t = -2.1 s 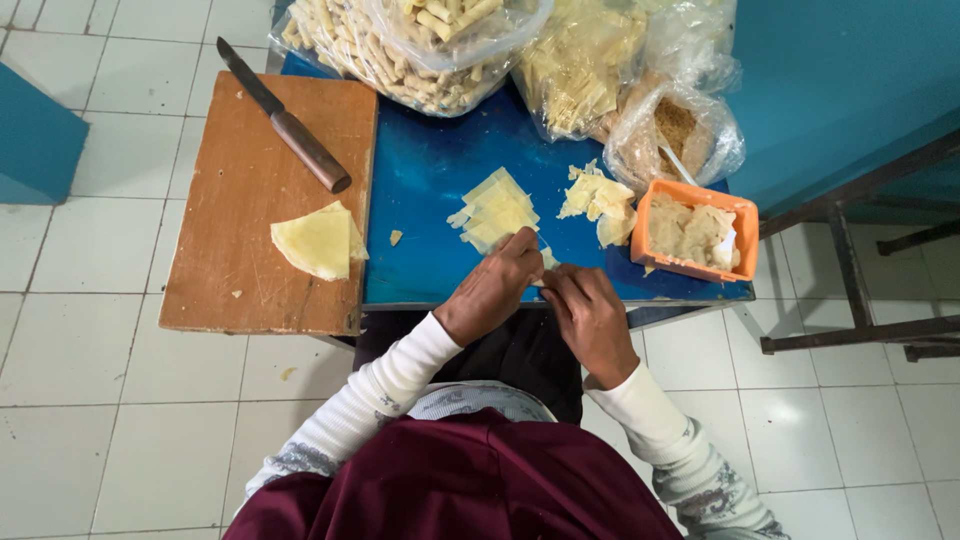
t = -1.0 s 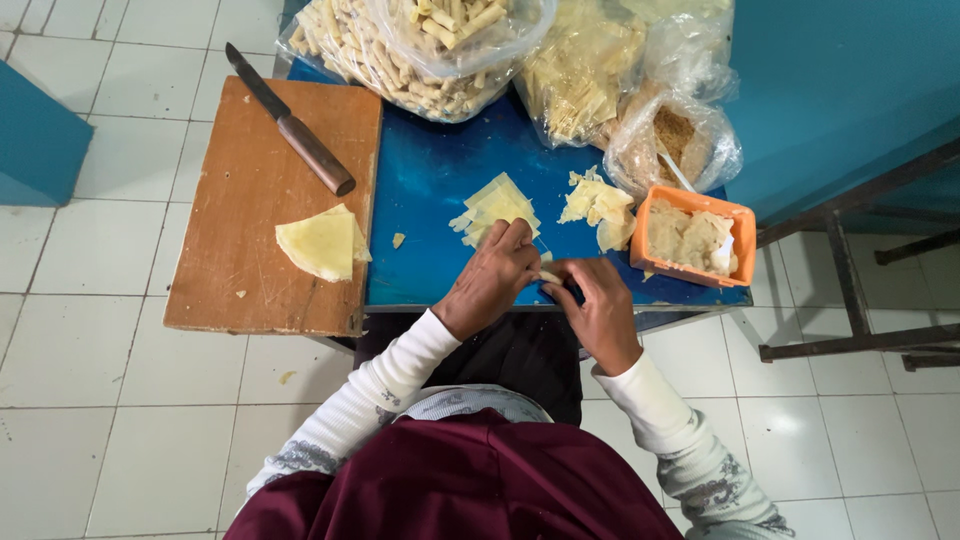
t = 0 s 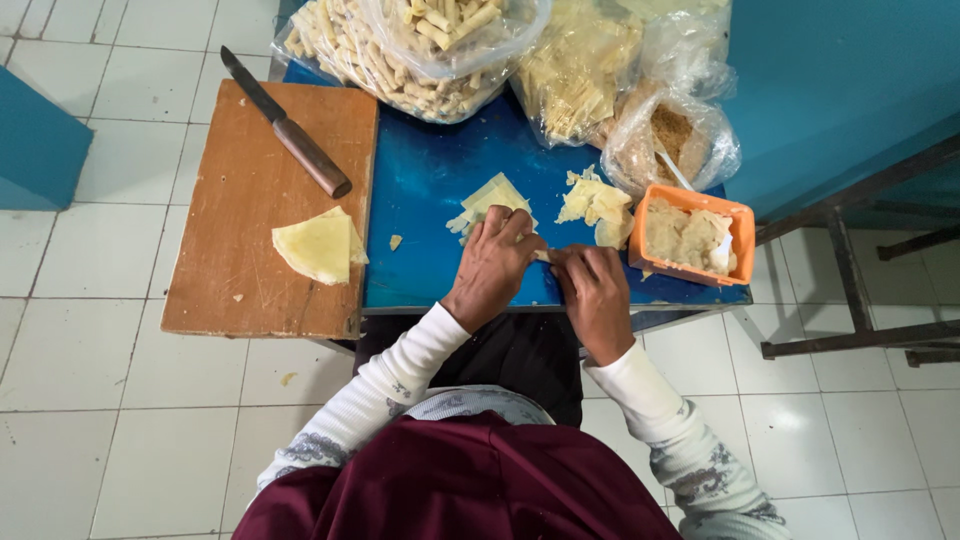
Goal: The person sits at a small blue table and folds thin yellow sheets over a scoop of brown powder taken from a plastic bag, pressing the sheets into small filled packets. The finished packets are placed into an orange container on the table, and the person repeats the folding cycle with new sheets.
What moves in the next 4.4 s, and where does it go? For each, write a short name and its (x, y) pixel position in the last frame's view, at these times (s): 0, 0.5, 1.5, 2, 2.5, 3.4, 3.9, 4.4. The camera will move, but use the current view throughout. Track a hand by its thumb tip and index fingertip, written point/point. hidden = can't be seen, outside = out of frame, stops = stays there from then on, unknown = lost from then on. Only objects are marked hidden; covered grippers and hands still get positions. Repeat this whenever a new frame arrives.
small rolled yellow packet: (543, 256) (545, 254) (546, 273) (528, 269) (524, 269) (516, 272) (513, 273) (530, 274)
left hand: (533, 256)/(543, 245) (534, 270)/(529, 251) (534, 276)/(537, 264) (527, 275)/(532, 261) (525, 276)/(527, 263) (517, 278)/(511, 266) stops
right hand: (558, 266)/(554, 252) (558, 263)/(559, 249) (639, 262)/(651, 256) (545, 290)/(543, 265) (548, 283)/(537, 272) (533, 290)/(530, 272) (533, 298)/(526, 275) (533, 288)/(550, 262)

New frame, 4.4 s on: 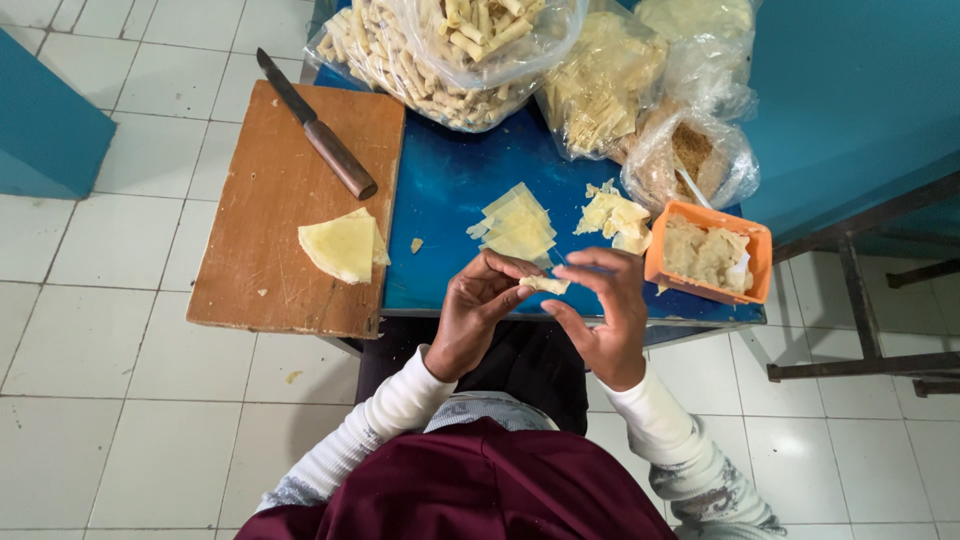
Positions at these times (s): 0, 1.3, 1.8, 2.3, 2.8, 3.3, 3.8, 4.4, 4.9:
small rolled yellow packet: (545, 283) (534, 261) hidden hidden hidden hidden hidden hidden hidden
white plastic spoon: (691, 186) (691, 186) (687, 183) (684, 180) (693, 186) (705, 177) (545, 248) (547, 260) (686, 187)
left hand: (527, 288)/(519, 276) (501, 276)/(491, 262) (496, 243)/(477, 221) (490, 249)/(481, 233) (489, 254)/(481, 249) (491, 244)/(486, 246) (492, 245)/(486, 218) (510, 248)/(507, 219) (511, 276)/(509, 236)
right hand: (547, 297)/(566, 273) (539, 264)/(547, 221) (638, 30)/outside (679, 184)/(694, 190) (695, 182)/(695, 183) (716, 184)/(711, 181) (562, 247)/(562, 248) (571, 272)/(572, 266) (711, 197)/(705, 196)

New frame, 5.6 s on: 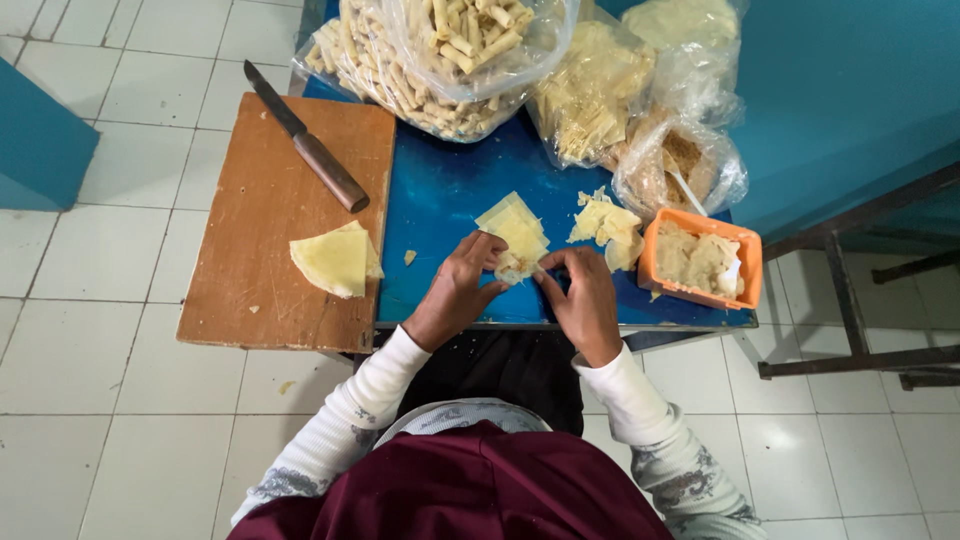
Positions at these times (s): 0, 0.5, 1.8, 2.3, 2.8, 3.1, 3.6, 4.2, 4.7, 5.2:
thin yellow wrapper sheet: (514, 255) (509, 268) (511, 261) (513, 259) (509, 257) (511, 250) (510, 249) (516, 246) (514, 226) (532, 217)
left hand: (506, 288)/(502, 248) (511, 289)/(508, 251) (508, 265)/(507, 256) (509, 247)/(505, 244) (508, 250)/(504, 246) (509, 246)/(511, 232) (510, 251)/(507, 241) (511, 248)/(505, 234) (497, 252)/(481, 220) (500, 251)/(482, 225)
right hand: (538, 273)/(549, 262) (530, 280)/(525, 254) (523, 261)/(524, 255) (521, 256)/(526, 248) (515, 264)/(526, 254) (515, 256)/(524, 252) (516, 254)/(523, 243) (524, 253)/(527, 241) (550, 243)/(532, 210) (537, 214)/(543, 166)

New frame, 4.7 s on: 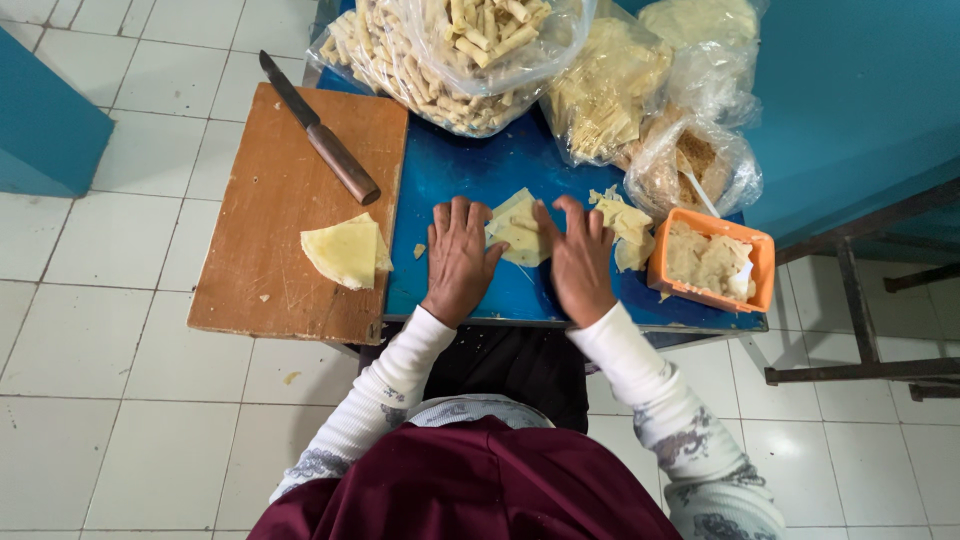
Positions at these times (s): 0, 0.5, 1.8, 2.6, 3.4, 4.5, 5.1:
white plastic spoon: (696, 189) (696, 189) (694, 179) (712, 192) (544, 246) (705, 202) (705, 202)
thin yellow wrapper sheet: (523, 224) (542, 215) hidden hidden hidden hidden hidden
left hand: (505, 248)/(490, 216) (509, 248)/(491, 221) (503, 254)/(484, 241) (500, 254)/(484, 245) (499, 250)/(488, 245) (508, 248)/(504, 228) (515, 262)/(509, 232)
right hand: (559, 241)/(541, 208) (546, 212)/(554, 163) (693, 180)/(698, 181) (733, 203)/(728, 191) (572, 252)/(567, 245) (625, 218)/(617, 211) (552, 252)/(561, 240)

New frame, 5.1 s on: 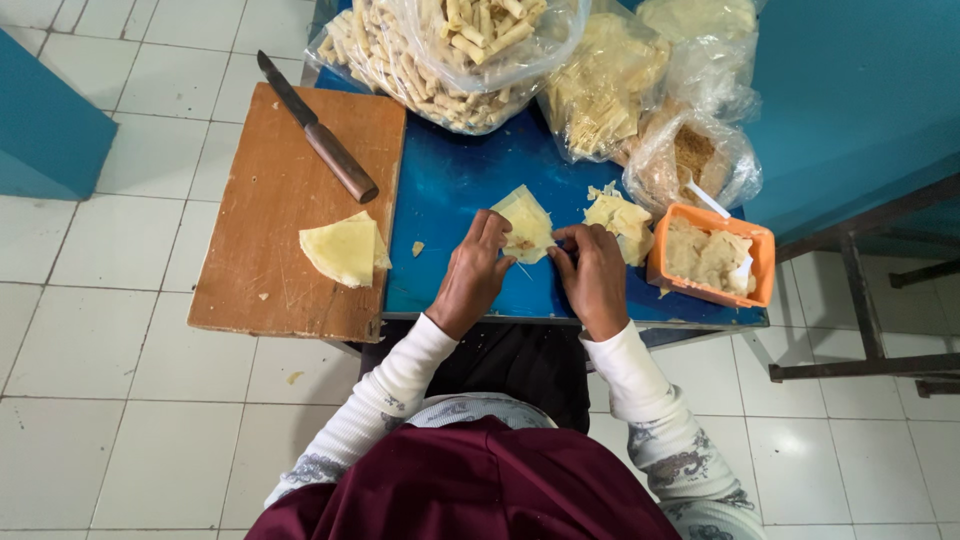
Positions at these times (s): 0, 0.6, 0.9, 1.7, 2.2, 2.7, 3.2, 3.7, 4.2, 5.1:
left hand: (515, 260)/(508, 229) (516, 262)/(514, 233) (518, 265)/(515, 235) (523, 270)/(517, 238) (515, 245)/(512, 241) (506, 229)/(512, 228) (513, 230)/(515, 228) (511, 218)/(514, 217) (517, 231)/(519, 219) (500, 248)/(512, 233)
right hand: (552, 249)/(561, 237) (549, 246)/(545, 227) (541, 254)/(536, 240) (540, 247)/(537, 240) (537, 253)/(536, 231) (528, 235)/(531, 228) (526, 241)/(530, 233) (528, 232)/(529, 226) stops

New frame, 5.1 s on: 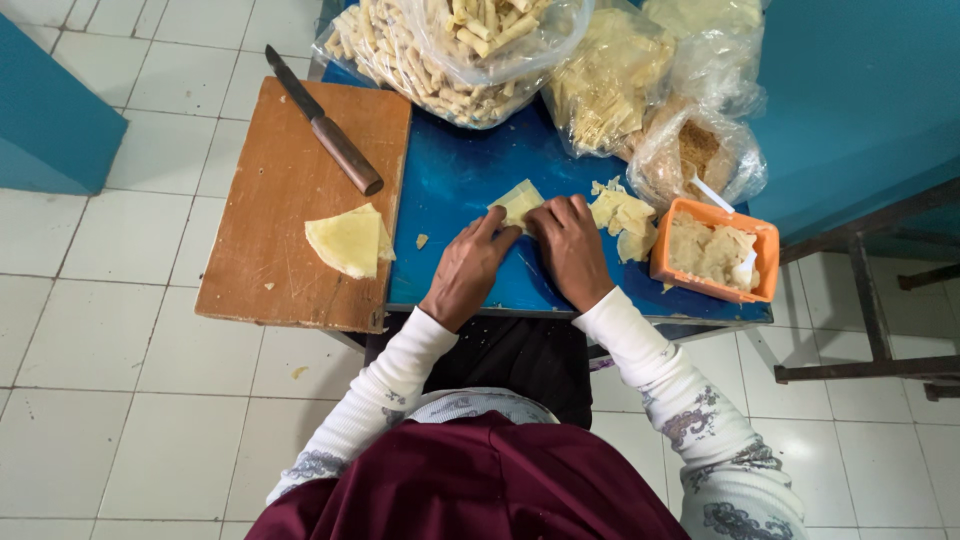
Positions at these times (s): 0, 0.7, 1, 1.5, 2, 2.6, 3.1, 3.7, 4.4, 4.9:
white plastic spoon: (710, 193) (710, 193) (710, 193) (710, 193) (710, 193) (710, 193) (703, 189) (697, 185) (711, 178) (642, 180)
thin yellow wrapper sheet: (516, 222) (521, 223) (515, 226) (516, 207) (517, 201) (559, 174) hidden hidden hidden hidden
left hand: (503, 244)/(516, 229) (509, 229)/(511, 221) (490, 251)/(503, 233) (489, 258)/(505, 235) (492, 257)/(507, 239) (491, 257)/(509, 234) (488, 262)/(514, 237) (489, 266)/(513, 247) (488, 264)/(511, 246) (495, 233)/(490, 215)
right hand: (533, 225)/(530, 217) (530, 222)/(529, 218) (535, 227)/(526, 220) (557, 219)/(522, 177) (525, 205)/(512, 163) (565, 169)/(567, 132) outside (695, 188)/(703, 182) (718, 175)/(715, 172) (661, 192)/(658, 183)

